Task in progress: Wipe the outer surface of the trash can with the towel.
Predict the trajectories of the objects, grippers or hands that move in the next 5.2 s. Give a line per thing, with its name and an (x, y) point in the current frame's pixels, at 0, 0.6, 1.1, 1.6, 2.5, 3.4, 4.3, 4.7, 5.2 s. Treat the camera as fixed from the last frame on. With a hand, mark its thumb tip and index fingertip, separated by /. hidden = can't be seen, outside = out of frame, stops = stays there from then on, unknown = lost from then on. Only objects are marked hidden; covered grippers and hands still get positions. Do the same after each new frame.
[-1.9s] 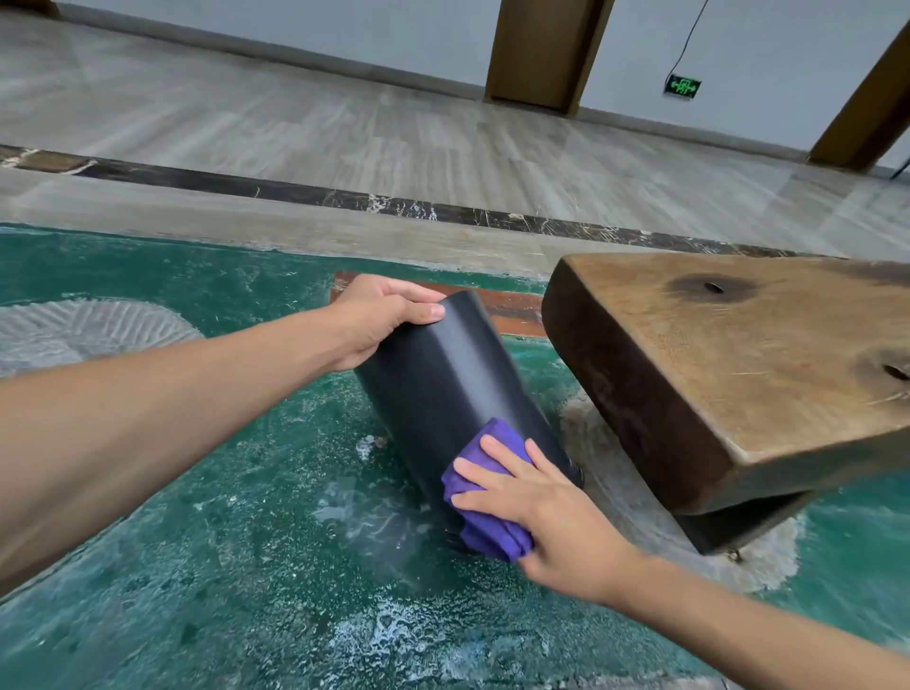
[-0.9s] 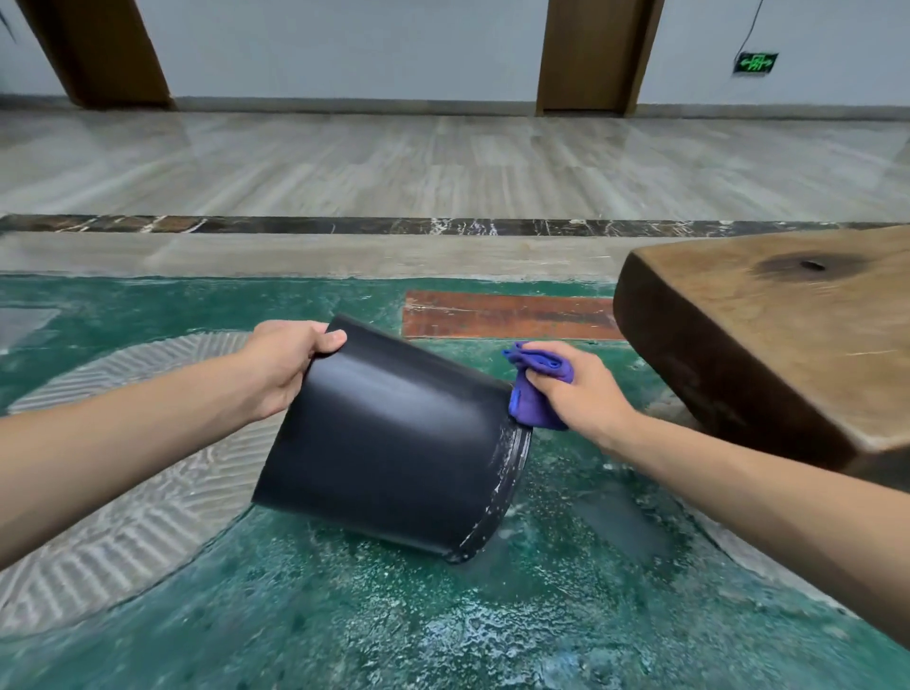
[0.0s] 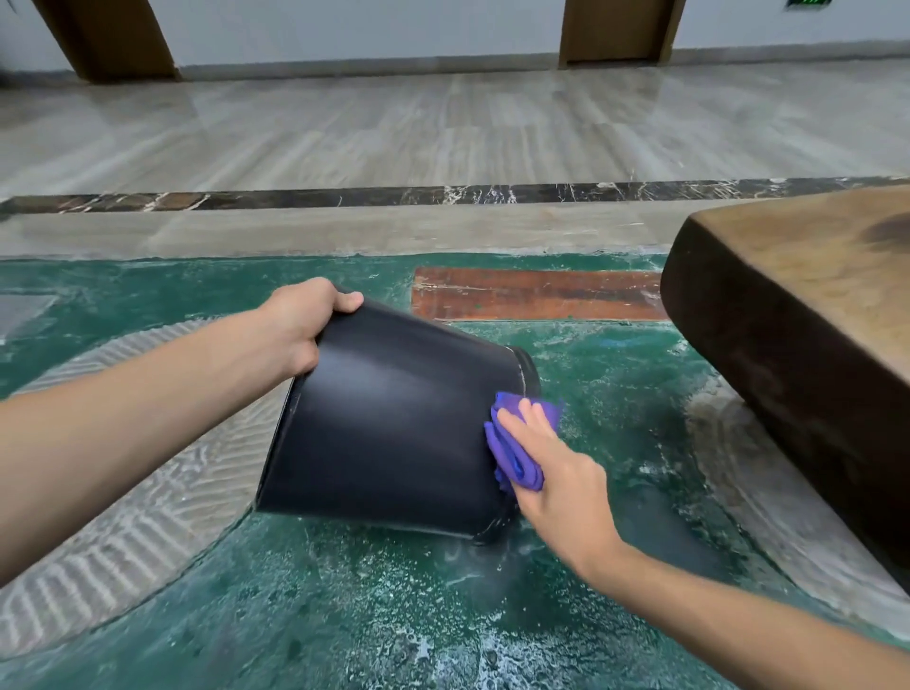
black trash can: (401, 423) (408, 427) (400, 415) (417, 407) (423, 401) (400, 422) (395, 406) (388, 405) (402, 397)
purple towel: (519, 438) (545, 526) (537, 459) (529, 368) (560, 502) (557, 404) (499, 546) (581, 377) (519, 460)
left hand: (363, 306)/(358, 301) (361, 284)/(373, 302) (328, 353)/(339, 321) (359, 340)/(376, 315) (381, 325)/(386, 303) (293, 351)/(294, 364) (285, 347)/(288, 345) (291, 336)/(294, 339) (317, 313)/(308, 312)
right hand: (516, 478)/(500, 417) (539, 516)/(517, 483) (537, 441)/(520, 411) (537, 363)/(514, 335) (554, 488)/(538, 464) (544, 386)/(545, 389) (510, 542)/(473, 540) (557, 374)/(600, 300) (539, 500)/(493, 452)

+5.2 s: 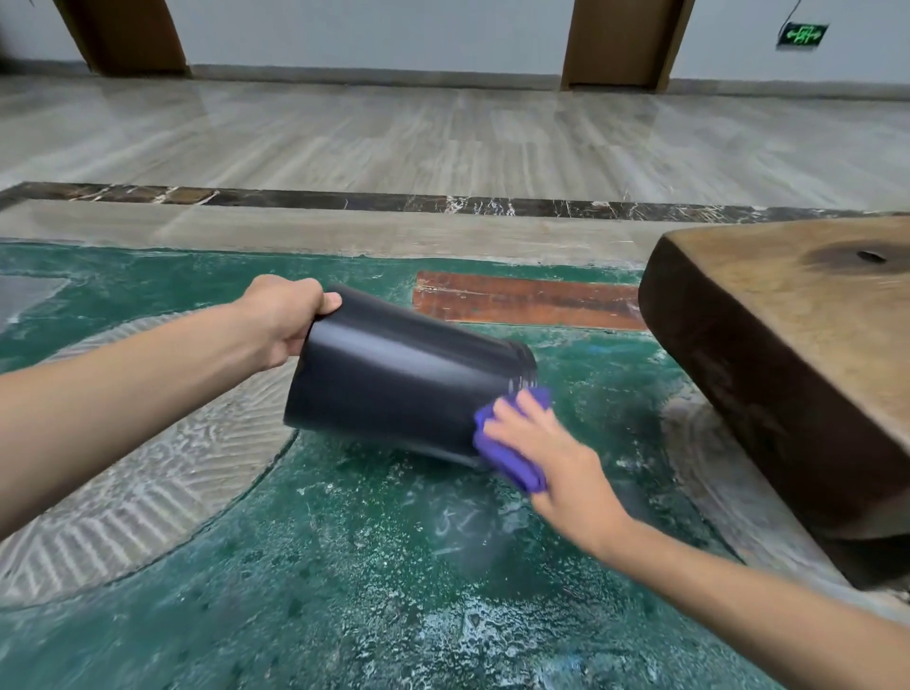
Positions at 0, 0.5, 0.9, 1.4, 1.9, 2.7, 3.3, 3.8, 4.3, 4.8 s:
black trash can: (408, 380) (410, 376) (425, 354) (417, 373) (413, 384) (414, 375) (408, 375) (411, 377) (414, 378) (422, 368)
purple towel: (509, 440) (559, 417) (556, 387) (574, 365) (566, 329) (521, 389) (495, 544) (535, 354) (503, 516) (538, 388)
left hand: (338, 301)/(330, 299) (350, 293)/(345, 291) (357, 284)/(366, 291) (334, 313)/(355, 310) (347, 304)/(367, 301) (362, 291)/(386, 289) (343, 289)/(338, 281) (361, 286)/(353, 273) (359, 288)/(354, 278) (391, 269)/(407, 272)
right hand: (525, 476)/(486, 431) (541, 390)/(536, 377) (535, 360)/(551, 357) (548, 346)/(566, 354) (561, 332)/(551, 301) (531, 421)/(517, 362) (517, 544)/(468, 517) (533, 342)/(533, 352) (501, 505)/(513, 517) (534, 377)/(540, 376)

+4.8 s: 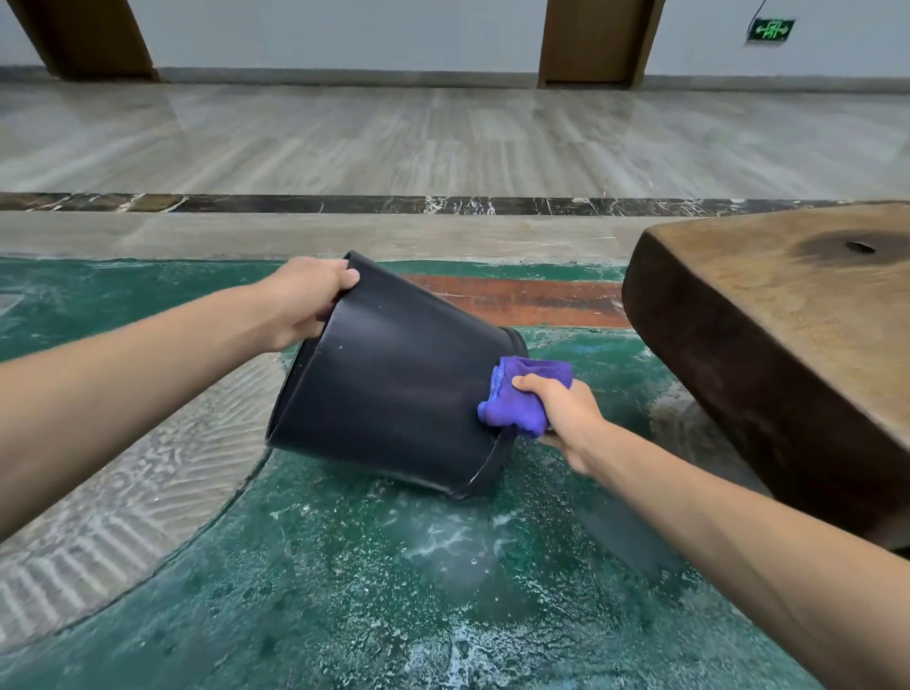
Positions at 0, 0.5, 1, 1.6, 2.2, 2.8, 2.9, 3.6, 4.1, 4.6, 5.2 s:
black trash can: (397, 380) (406, 370) (393, 424) (396, 420) (393, 409) (400, 404) (404, 403) (414, 390) (396, 418) (388, 409) (378, 395)
purple towel: (522, 396) (527, 396) (538, 397) (511, 386) (499, 427) (471, 554) (485, 590) (539, 443) (553, 434) (547, 352) (506, 402)
left hand: (358, 275)/(377, 278) (307, 350)/(325, 352) (293, 373)/(321, 372) (311, 364)/(334, 364) (321, 345)/(334, 338) (303, 345)/(311, 335) (302, 348)/(309, 336) (334, 348)/(340, 351) (334, 336)/(335, 319) (317, 317)/(320, 313) (328, 298)/(325, 292)
right hand: (517, 384)/(524, 383) (523, 389)/(526, 384) (536, 376)/(536, 376) (491, 391)/(494, 388) (479, 443)/(490, 391) (488, 591)/(445, 522) (491, 577)/(464, 537) (522, 395)/(542, 414) (526, 405)/(532, 421) (537, 341)/(532, 332) (505, 437)/(482, 376)

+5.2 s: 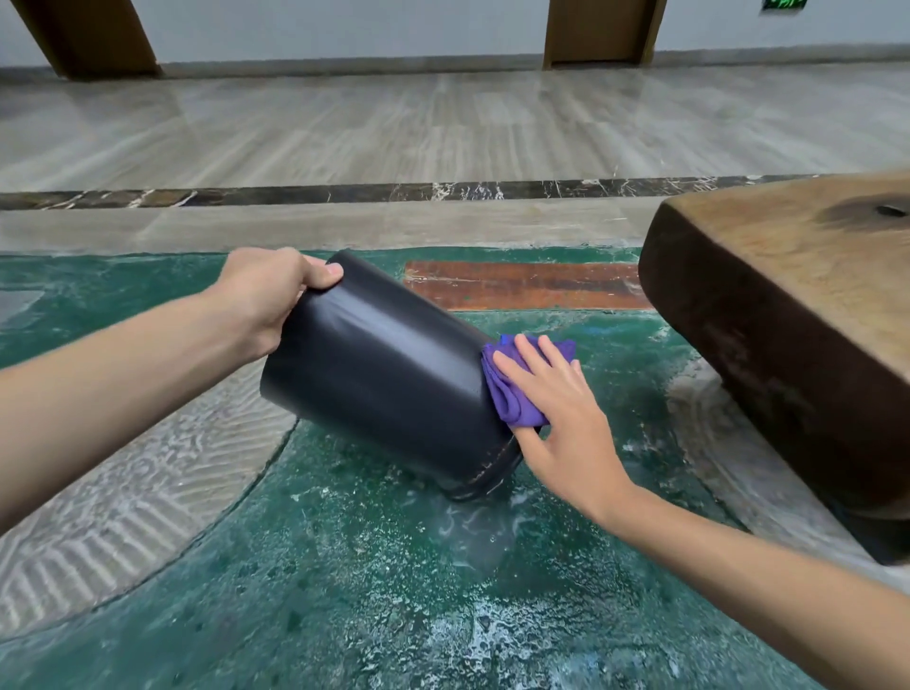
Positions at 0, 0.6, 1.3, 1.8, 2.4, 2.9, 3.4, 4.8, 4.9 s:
black trash can: (395, 374) (391, 362) (400, 343) (392, 346) (395, 347) (378, 452) (450, 442) (481, 377) (481, 377)
purple towel: (523, 378) (508, 353) (497, 354) (513, 436) (568, 416) (528, 455) (571, 482) (806, 471) outside
left hand: (343, 277)/(340, 272) (332, 255)/(322, 264) (333, 306)/(348, 278) (315, 301)/(312, 274) (365, 307)/(369, 290) (416, 362)/(452, 353) (483, 447)/(490, 445) (668, 450)/(649, 411) outside/(884, 328)
right hand: (523, 414)/(499, 353) (503, 394)/(483, 334) (490, 385)/(478, 334) (514, 420)/(508, 403) (576, 389)/(571, 385) (535, 426)/(520, 429) (575, 453)/(556, 466) (827, 454)/(754, 464) outside

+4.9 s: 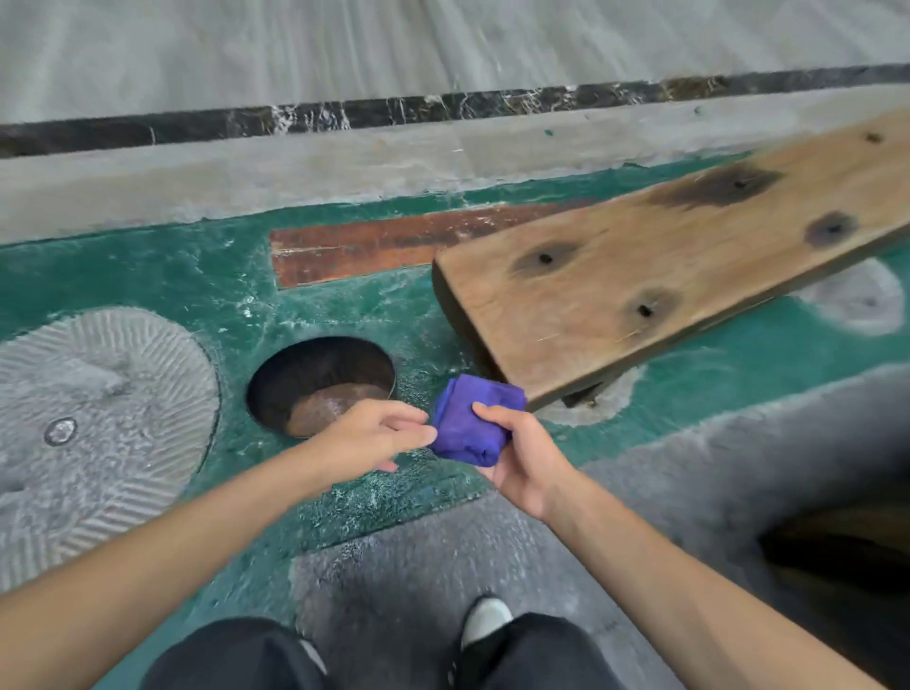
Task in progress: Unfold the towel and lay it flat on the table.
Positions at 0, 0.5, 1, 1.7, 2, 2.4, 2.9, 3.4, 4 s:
right hand: (471, 417)/(458, 413) outside unknown

